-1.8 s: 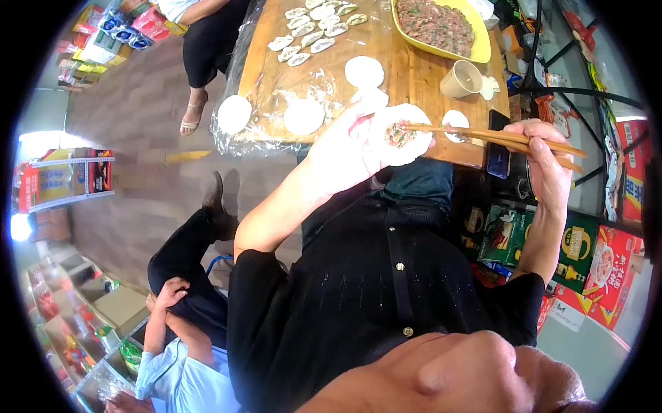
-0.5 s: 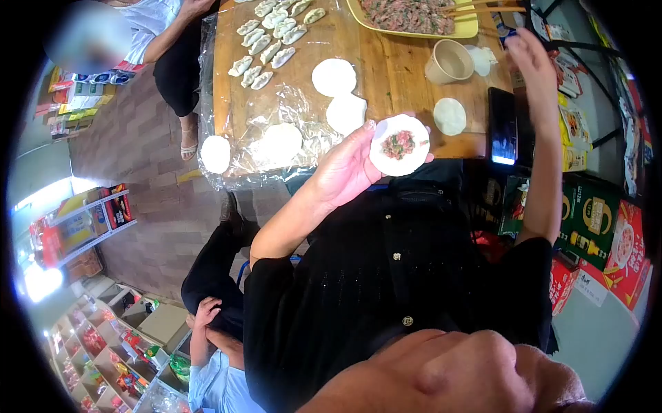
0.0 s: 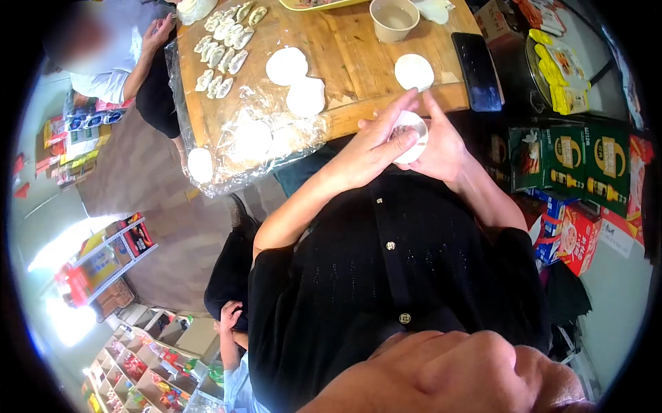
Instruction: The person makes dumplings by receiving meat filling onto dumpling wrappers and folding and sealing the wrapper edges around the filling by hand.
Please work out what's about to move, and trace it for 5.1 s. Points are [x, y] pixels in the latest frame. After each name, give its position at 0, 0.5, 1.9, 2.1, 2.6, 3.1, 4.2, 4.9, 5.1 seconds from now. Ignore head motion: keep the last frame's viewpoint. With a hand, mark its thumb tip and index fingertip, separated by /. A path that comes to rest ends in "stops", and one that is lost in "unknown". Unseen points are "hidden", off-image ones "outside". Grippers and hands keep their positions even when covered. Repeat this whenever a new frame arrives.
dumpling wrapper with meat filling: [407, 137] [405, 132] [404, 130] [404, 130] [414, 119] [425, 115] [432, 105] [425, 105] [423, 101]
left hand: [416, 132]/[415, 97] [399, 148]/[408, 129] [410, 179]/[413, 148] [410, 177]/[412, 146] [397, 152]/[398, 123] [418, 35]/[398, 19] [408, 137]/[406, 96] [434, 160]/[434, 109] [427, 169]/[430, 119]
right hand: [424, 94]/[380, 112] [425, 92]/[382, 108] [425, 90]/[384, 105] [429, 90]/[387, 105] [441, 82]/[395, 92] [449, 80]/[399, 88] [461, 69]/[414, 68] [445, 71]/[405, 72] [449, 68]/[404, 70]

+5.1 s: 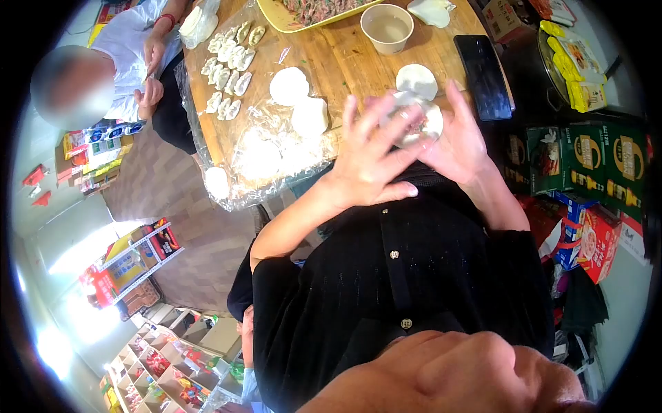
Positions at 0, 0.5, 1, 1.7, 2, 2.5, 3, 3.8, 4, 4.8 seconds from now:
dumpling wrapper with meat filling: [419, 121] [414, 132] [418, 129] [418, 127] [387, 141] [374, 142] [369, 153] [356, 164] [365, 161] [369, 139]
left hand: [421, 195]/[426, 140] [408, 145]/[410, 103] [406, 73]/[378, 38] [383, 93]/[383, 61] [379, 172]/[389, 123] [372, 192]/[381, 189] [370, 191]/[393, 209] [354, 166]/[298, 124] [352, 153]/[296, 116] [357, 147]/[300, 104]
right hand: [446, 82]/[398, 90] [447, 87]/[392, 102] [449, 81]/[389, 103] [449, 81]/[392, 91] [423, 91]/[365, 114] [398, 88]/[342, 116] [391, 102]/[338, 132] [370, 173]/[337, 153] [357, 181]/[339, 153] [387, 139]/[352, 118]

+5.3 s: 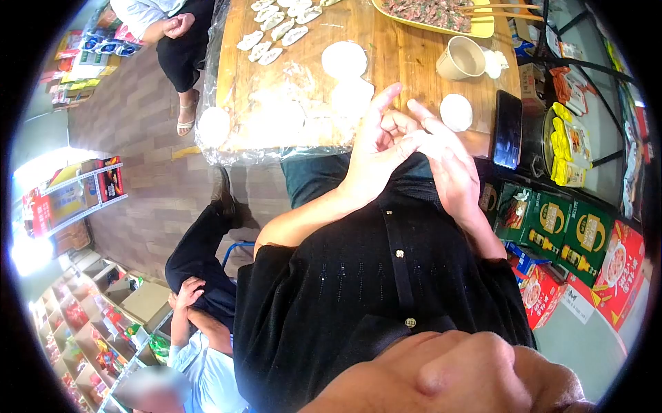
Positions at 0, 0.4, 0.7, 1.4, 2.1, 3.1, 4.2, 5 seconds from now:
dumpling wrapper with meat filling: [428, 144] [396, 164] [387, 170] [392, 166] [361, 144] [357, 155] stops
left hand: [419, 141]/[395, 88] [399, 163]/[380, 117] [386, 167]/[370, 128] [381, 191]/[337, 115] [370, 154]/[344, 101] [371, 154]/[351, 102] [359, 153]/[338, 103] [356, 154]/[337, 108]
right hand: [444, 147]/[422, 121] [410, 162]/[405, 154] [398, 167]/[397, 159] [400, 162]/[400, 153] [404, 146]/[402, 113] [379, 153]/[380, 121] [373, 159]/[387, 115] [368, 165]/[380, 121]

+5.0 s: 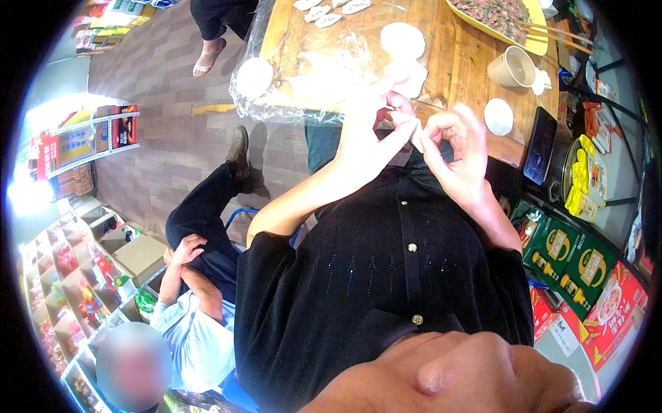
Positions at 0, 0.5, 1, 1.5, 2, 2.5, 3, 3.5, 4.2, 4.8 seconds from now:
dumpling wrapper with meat filling: [413, 130] [413, 130] [411, 129] [413, 141] [410, 129] [395, 107] [402, 100] [410, 99] [410, 102] [408, 41]
left hand: [412, 127]/[405, 77] [409, 129]/[401, 79] [407, 131]/[401, 82] [410, 133]/[397, 81] [405, 134]/[400, 87] [393, 110]/[371, 66] [397, 106]/[376, 60] [397, 102]/[396, 62] [405, 106]/[408, 69] [416, 36]/[422, 29]
right hand: [421, 141]/[446, 99] [423, 132]/[447, 91] [417, 132]/[432, 93] [420, 148]/[432, 102] [420, 137]/[413, 119] [416, 120]/[424, 82] [416, 109]/[419, 80] [416, 109]/[425, 77] [415, 113]/[421, 77] [460, 94]/[470, 67]

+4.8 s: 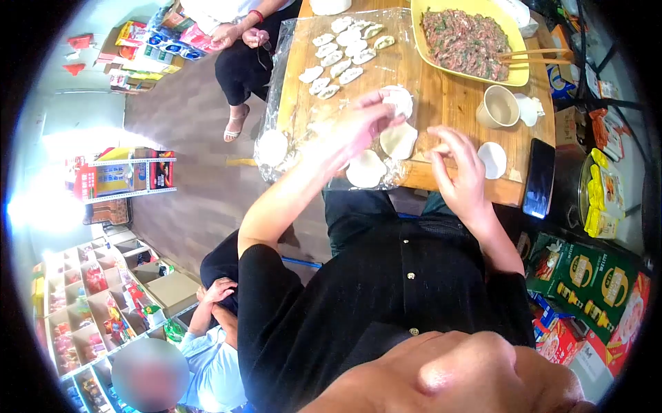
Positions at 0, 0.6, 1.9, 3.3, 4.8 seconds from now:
dumpling wrapper with meat filling: [389, 109] [393, 48] stops
round white dumpling wrapper: [398, 139] [398, 139] [398, 139] [384, 160] [419, 193]
left hand: [393, 105]/[400, 95] [397, 53]/[396, 47] [364, 205]/[365, 198] [349, 201]/[351, 190] [423, 188]/[435, 178]
right hand: [432, 155]/[434, 130] [442, 166]/[441, 150] [425, 174]/[419, 164] [385, 154]/[389, 151] [535, 41]/[528, 39]

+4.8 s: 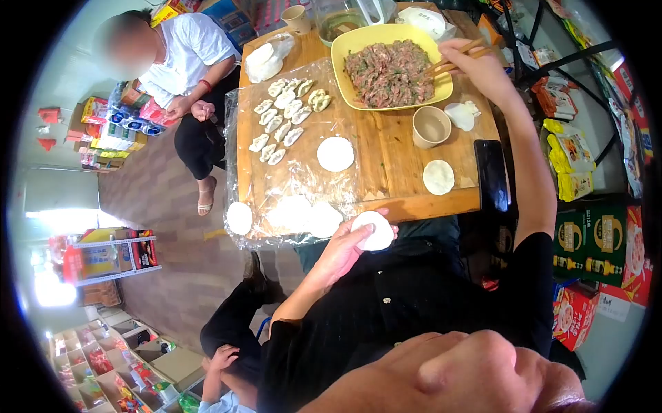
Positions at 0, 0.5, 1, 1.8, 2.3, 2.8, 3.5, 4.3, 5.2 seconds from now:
wooden chopsticks: [458, 59] [412, 64] [401, 111] [395, 90] [398, 72] [404, 76] [421, 66] [412, 73] [422, 178]
round white dumpling wrapper: [371, 231] [384, 199] [380, 203] [377, 202] [373, 202] [375, 202] [377, 202] [377, 199] [365, 205]
left hand: [373, 226]/[384, 213] [379, 193]/[396, 190] [376, 197]/[394, 193] [374, 198]/[390, 192] [370, 198]/[386, 193] [372, 198]/[388, 193] [374, 196]/[389, 193] [373, 197]/[391, 190] [317, 171]/[380, 173]
right hand: [444, 50]/[439, 51] [417, 65]/[410, 59] [407, 133]/[402, 120] [412, 101]/[404, 89] [428, 73]/[421, 60] [405, 80]/[401, 74] [425, 69]/[420, 68] [418, 71]/[411, 70] [483, 151]/[470, 132]

